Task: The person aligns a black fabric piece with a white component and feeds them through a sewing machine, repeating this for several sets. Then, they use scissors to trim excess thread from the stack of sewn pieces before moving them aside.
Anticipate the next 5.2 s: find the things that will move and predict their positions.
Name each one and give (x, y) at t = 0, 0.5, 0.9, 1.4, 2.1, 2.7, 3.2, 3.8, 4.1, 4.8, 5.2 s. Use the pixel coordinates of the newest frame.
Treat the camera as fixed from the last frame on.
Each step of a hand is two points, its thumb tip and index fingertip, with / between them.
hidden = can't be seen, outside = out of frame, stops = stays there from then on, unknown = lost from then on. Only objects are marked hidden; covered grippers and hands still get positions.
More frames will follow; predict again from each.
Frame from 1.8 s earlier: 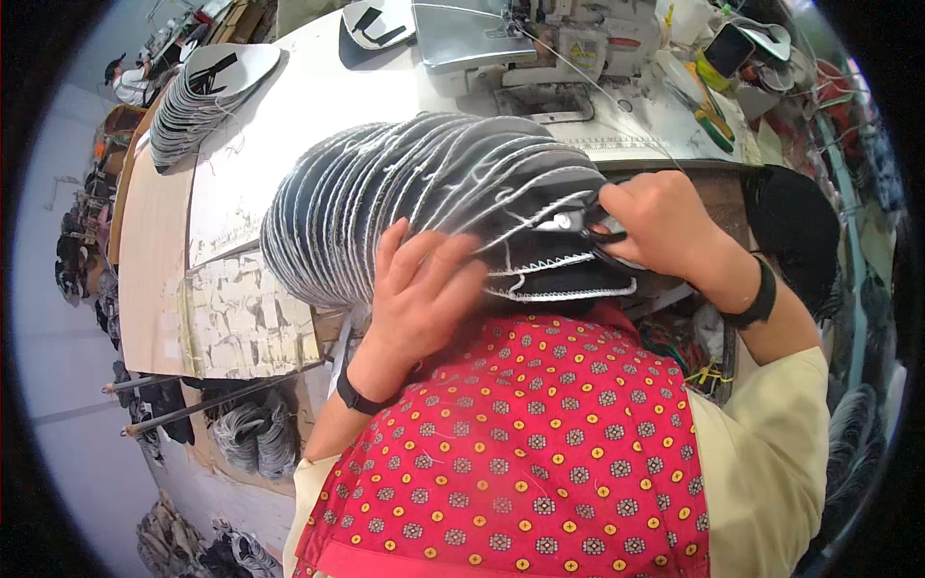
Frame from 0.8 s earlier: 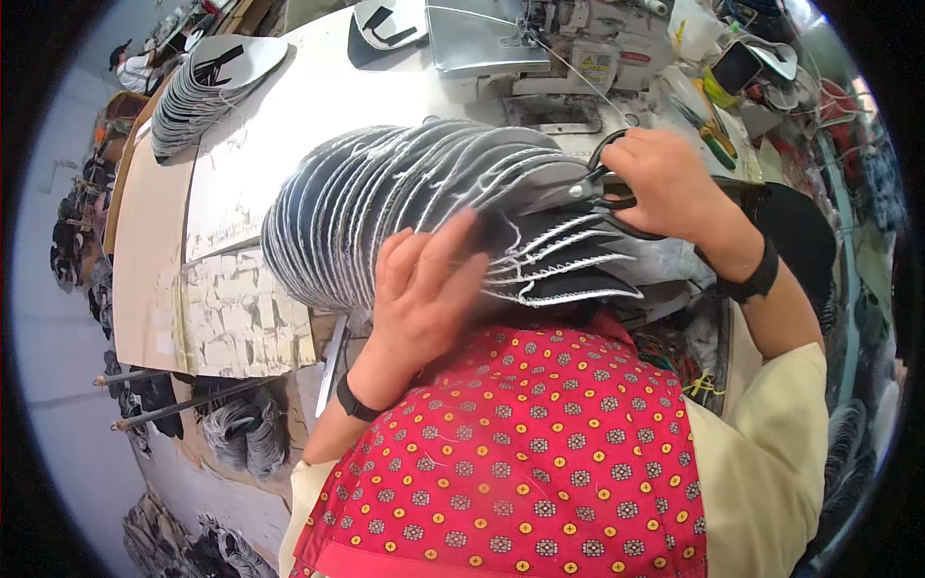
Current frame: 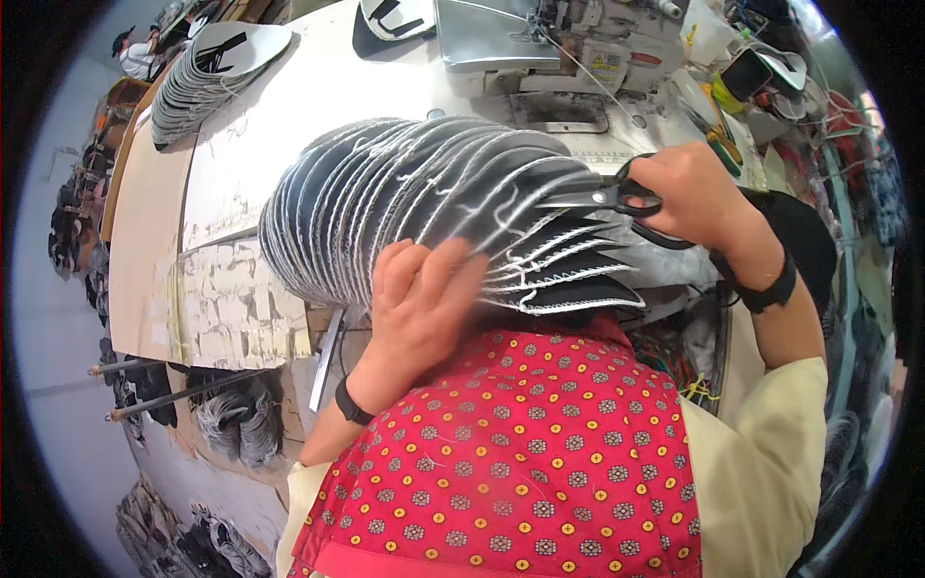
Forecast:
black-handled scissors: (613, 197) (589, 187) (557, 175) (539, 195) (590, 200) (576, 187) (595, 211) (585, 205) (584, 215) (550, 216) (590, 200)
stack of sewn pieces with white stitched edges: (441, 214) (436, 217) (429, 224) (426, 227) (430, 226) (435, 229) (425, 240) (425, 257) (417, 249) (425, 242) (435, 234)
left hand: (452, 287)/(478, 260) (446, 294)/(470, 262) (444, 298)/(460, 269) (448, 300)/(461, 273) (446, 295)/(454, 263) (452, 302)/(485, 265) (452, 312)/(460, 275) (488, 316)/(505, 291) (459, 330)/(478, 301) (504, 357)/(486, 268) (497, 293)/(461, 253)
right hand: (636, 201)/(655, 182) (610, 191)/(625, 171) (591, 166)/(589, 139) (566, 199)/(568, 169) (619, 186)/(631, 165) (598, 199)/(603, 166) (616, 212)/(628, 186) (600, 210)/(593, 179) (605, 224)/(614, 199) (576, 225)/(588, 200) (610, 200)/(627, 181)

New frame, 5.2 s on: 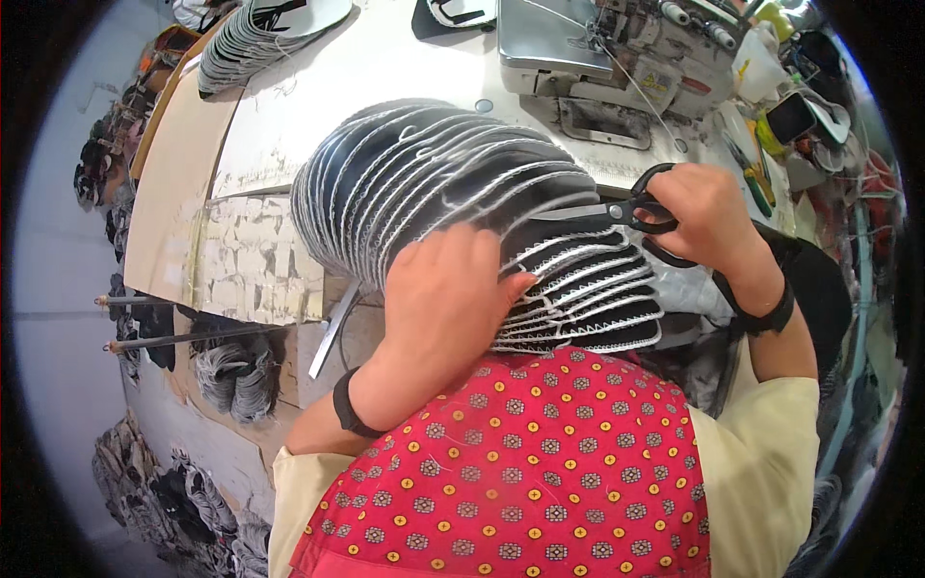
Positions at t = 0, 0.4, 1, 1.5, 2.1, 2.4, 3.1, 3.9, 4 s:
black-handled scissors: (624, 212) (586, 202) (570, 191) (620, 214) (553, 192) (575, 212) (587, 191) (553, 182) (550, 184)
left hand: (520, 285)/(492, 240) (523, 298)/(511, 249) (507, 302)/(500, 252) (502, 290)/(491, 229) (510, 291)/(497, 255) (477, 258)/(462, 217) (474, 250)/(455, 239) (480, 271)/(474, 255) (486, 275)/(482, 258)
right hand: (644, 215)/(663, 199) (607, 216)/(625, 193) (596, 208)/(606, 180) (620, 223)/(636, 203) (578, 210)/(586, 180) (597, 224)/(613, 202) (615, 196)/(627, 173) (580, 196)/(593, 171) (575, 199)/(588, 173)

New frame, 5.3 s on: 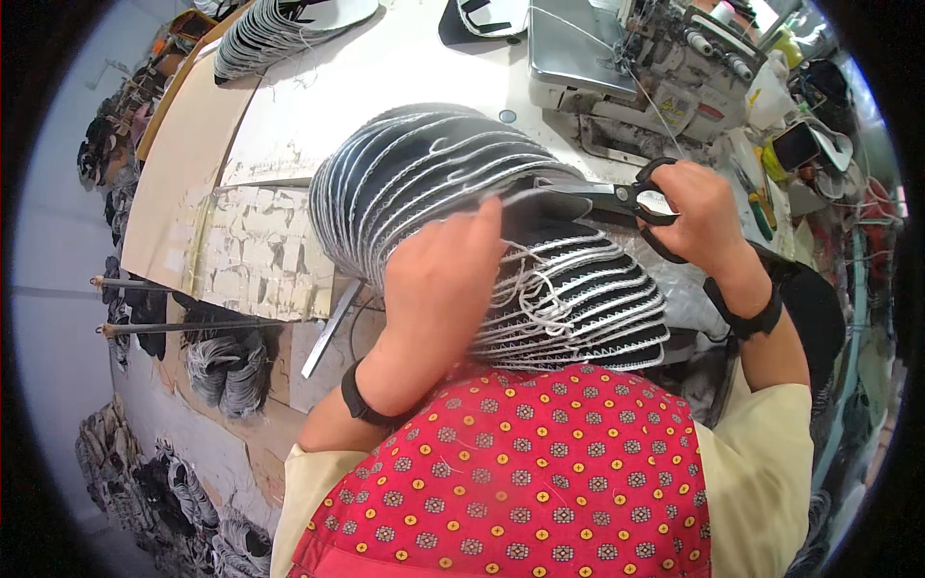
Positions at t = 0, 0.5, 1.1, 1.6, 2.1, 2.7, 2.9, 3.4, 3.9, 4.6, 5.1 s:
black-handled scissors: (629, 195) (590, 213) (575, 200) (584, 192) (584, 180) (578, 170) (558, 186) (568, 161) (521, 175) (566, 191) (571, 158)
stack of sewn pieces with white stitched edges: (488, 231) (493, 231) (490, 227) (484, 230) (480, 234) (478, 235) (478, 236) (468, 237) (464, 240) stops
left hand: (495, 248)/(495, 215) (511, 259)/(509, 232) (518, 273)/(518, 237) (512, 276)/(502, 238) (497, 259)/(475, 221) (483, 230)/(464, 214) (496, 239)/(483, 202) (451, 235)/(441, 233) (448, 250)/(442, 248) (439, 223)/(430, 225) (437, 220)/(423, 207)
right hand: (644, 216)/(659, 190) (609, 226)/(626, 205) (595, 222)/(610, 197) (604, 204)/(622, 182) (610, 193)/(624, 168) (601, 184)/(617, 158) (581, 202)/(592, 179) (594, 176)/(603, 148) (542, 184)/(550, 153) (593, 203)/(596, 168) (602, 179)/(611, 145)

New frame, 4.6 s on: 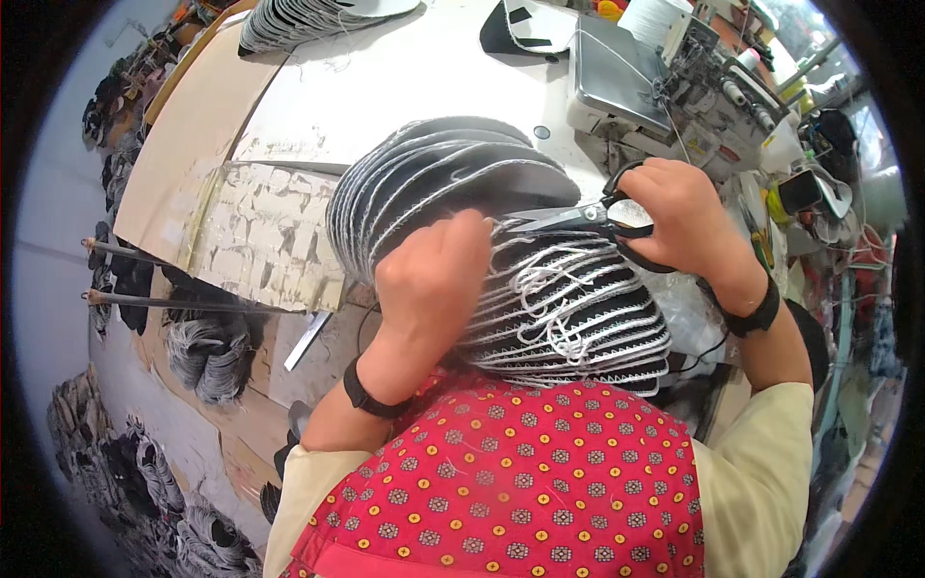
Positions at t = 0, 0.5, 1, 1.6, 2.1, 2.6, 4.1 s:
black-handled scissors: (600, 214) (609, 184) (554, 190) (543, 188) (543, 174) (556, 174) (514, 197)
stack of sewn pieces with white stitched edges: (499, 251) (496, 251) (498, 254) (496, 255) (494, 258) (484, 263) (483, 265)
left hand: (480, 229)/(472, 230) (475, 225)/(463, 211) (480, 238)/(474, 210) (478, 240)/(465, 207) (467, 247)/(455, 222) (451, 237)/(439, 232) (440, 250)/(425, 224)
right hand: (623, 229)/(632, 196) (634, 207)/(648, 177) (582, 208)/(598, 184) (575, 204)/(587, 177) (575, 186)/(576, 153) (583, 179)/(597, 156) (551, 208)/(561, 182)

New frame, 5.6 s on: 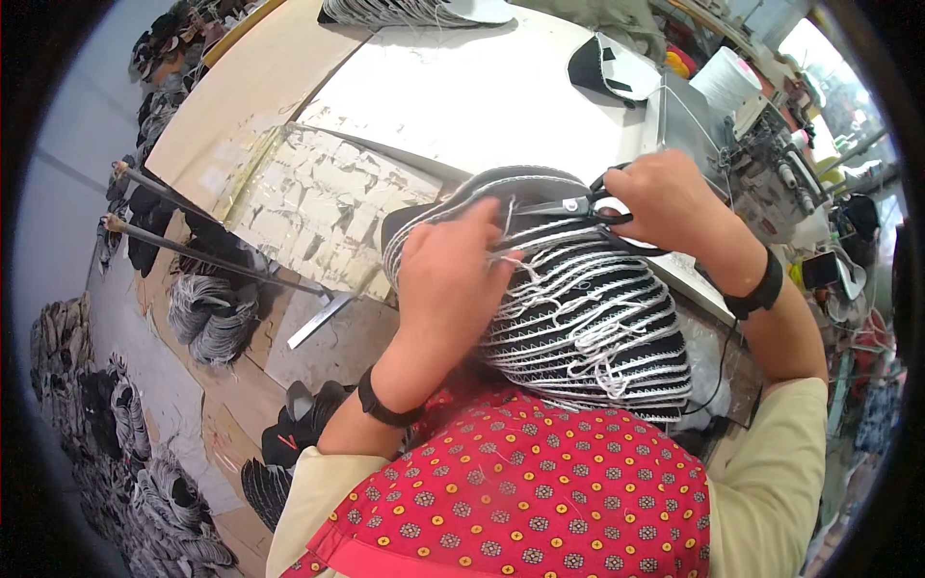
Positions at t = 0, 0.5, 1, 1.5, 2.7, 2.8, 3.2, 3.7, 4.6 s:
black-handled scissors: (582, 205) (574, 195) (745, 289) stops
stack of sewn pieces with white stitched edges: (538, 289) (539, 296) (541, 294) (526, 276) outside outside (471, 87) (453, 116) outside
left hand: (515, 257)/(498, 230) (512, 253)/(507, 239) (323, 226)/(329, 208) (399, 231)/(414, 227) unknown
right hand: (620, 223)/(628, 198) (604, 207)/(611, 181) (742, 317)/(756, 305) (702, 353)/(696, 347) (482, 155)/(464, 133) (454, 161)/(435, 142) (444, 135)/(427, 136) (498, 67)/(475, 92) outside

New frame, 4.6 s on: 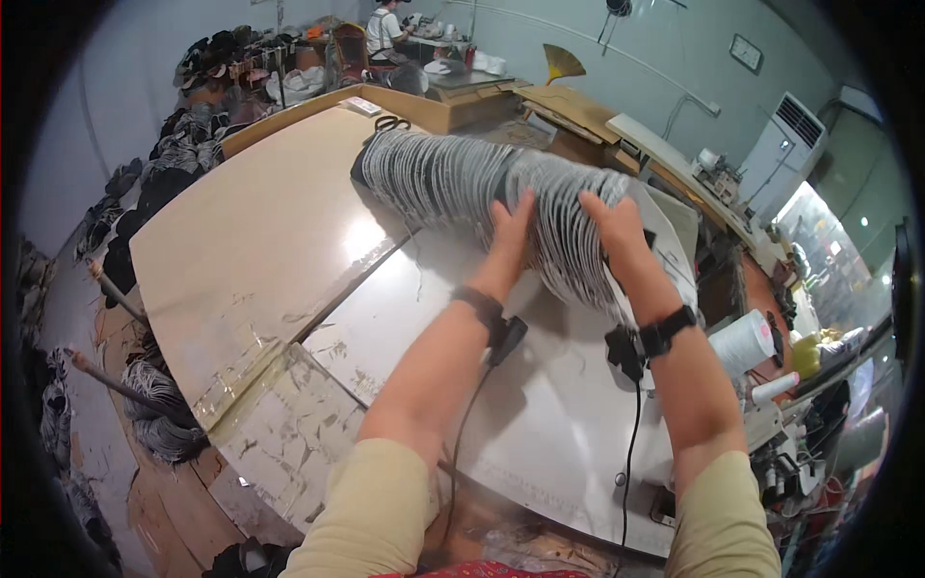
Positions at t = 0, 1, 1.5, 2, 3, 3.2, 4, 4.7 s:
stack of sewn pieces with white stitched edges: (575, 231) (588, 250) stops
stack of unsewn black fabric pieces: outside outside outside outside outside outside outside (605, 535)
left hand: (527, 189)/(503, 199) (538, 531)/(569, 510) outside/(632, 577) outside/(581, 574) (585, 573)/(590, 560) outside/(593, 564) (682, 545)/(684, 513) (601, 547)/(637, 516)
right hand: (586, 194)/(588, 193) outside outside outside outside outside outside (614, 519)/(634, 500)

